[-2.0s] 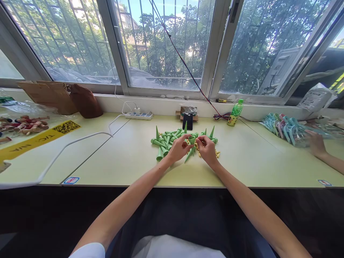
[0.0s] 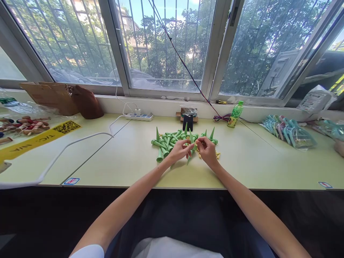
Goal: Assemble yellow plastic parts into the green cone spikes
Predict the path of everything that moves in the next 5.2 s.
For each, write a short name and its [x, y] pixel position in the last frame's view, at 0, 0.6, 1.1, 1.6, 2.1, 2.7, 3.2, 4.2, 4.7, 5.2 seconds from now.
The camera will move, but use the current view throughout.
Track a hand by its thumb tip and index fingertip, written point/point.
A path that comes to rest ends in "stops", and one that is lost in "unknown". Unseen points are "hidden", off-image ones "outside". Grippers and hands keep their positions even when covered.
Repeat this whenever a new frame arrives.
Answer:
green plastic cone: [191, 138] [193, 142] [192, 142] [193, 143] [193, 142] [193, 142] [191, 144] [195, 147] [192, 145] [193, 145]
left hand: [196, 145]/[193, 148] [196, 146]/[193, 147] [191, 137]/[192, 142] [194, 140]/[193, 143] [196, 147]/[193, 140] [194, 141]/[192, 138] [189, 135]/[191, 145] [196, 144]/[194, 142] [196, 150]/[195, 141] [193, 141]/[189, 134]

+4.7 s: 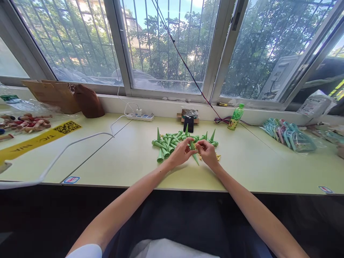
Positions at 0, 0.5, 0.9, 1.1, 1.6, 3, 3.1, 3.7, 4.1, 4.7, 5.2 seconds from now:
left hand: [197, 151]/[195, 142] [194, 143]/[190, 136] [194, 139]/[192, 146] [193, 140]/[191, 146] [196, 145]/[192, 144] [191, 136]/[191, 146] [190, 137]/[190, 146] [191, 138]/[190, 145] [194, 142]/[193, 144] [198, 150]/[196, 142] [195, 152]/[196, 143]

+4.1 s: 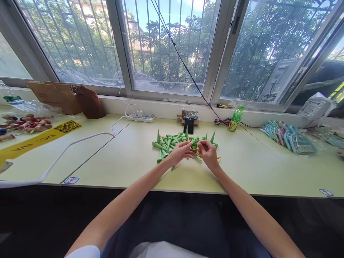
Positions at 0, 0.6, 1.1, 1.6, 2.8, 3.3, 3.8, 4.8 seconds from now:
left hand: [194, 143]/[194, 146] [198, 151]/[196, 144] [195, 153]/[196, 144] [198, 148]/[193, 149] [193, 142]/[193, 158] [196, 145]/[192, 154] [197, 150]/[190, 148] [195, 150]/[195, 147]

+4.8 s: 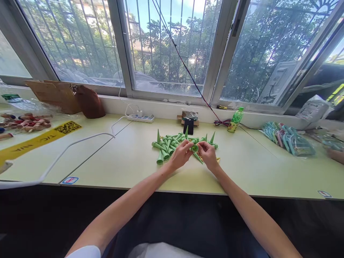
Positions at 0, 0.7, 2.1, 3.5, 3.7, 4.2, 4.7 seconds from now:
left hand: [194, 151]/[195, 147] [193, 141]/[194, 156] [194, 149]/[194, 149] [195, 143]/[193, 158] [194, 144]/[194, 157] [196, 149]/[194, 158] [199, 155]/[193, 157]

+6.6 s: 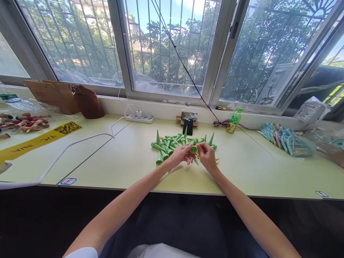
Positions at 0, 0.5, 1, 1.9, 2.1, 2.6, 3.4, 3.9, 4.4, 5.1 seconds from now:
left hand: [194, 143]/[195, 155] [197, 153]/[192, 154] [194, 152]/[197, 151] [195, 148]/[189, 155] [195, 151]/[189, 156] [195, 148]/[191, 155] [195, 148]/[191, 155] [195, 148]/[192, 148] stops
right hand: [197, 145]/[197, 149] [197, 145]/[197, 149] [196, 145]/[197, 150] [194, 147]/[195, 151] [195, 147]/[196, 152] [193, 148]/[194, 153] stops

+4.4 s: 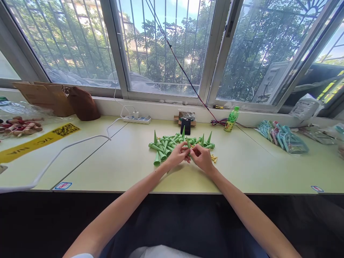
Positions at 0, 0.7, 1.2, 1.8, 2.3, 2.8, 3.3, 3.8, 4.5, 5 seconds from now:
green plastic cone: [189, 145] [189, 145] [187, 143] [180, 137] [180, 139] [183, 137] [182, 140] [181, 140] [183, 147] [183, 144]
left hand: [194, 149]/[190, 149] [194, 149]/[190, 149] [192, 149]/[191, 148] [184, 141]/[183, 142] [183, 141]/[181, 143] [185, 143]/[184, 144] [185, 146]/[184, 145] [186, 144]/[183, 145] [188, 150]/[188, 147] [187, 143]/[185, 143]
right hand: [191, 150]/[194, 155] [191, 150]/[194, 155] [188, 151]/[191, 152] [191, 148]/[191, 149] [186, 157]/[181, 154] [189, 155]/[183, 155] [188, 155]/[187, 157] [195, 148]/[194, 150] [193, 148]/[195, 150] [193, 146]/[193, 146]

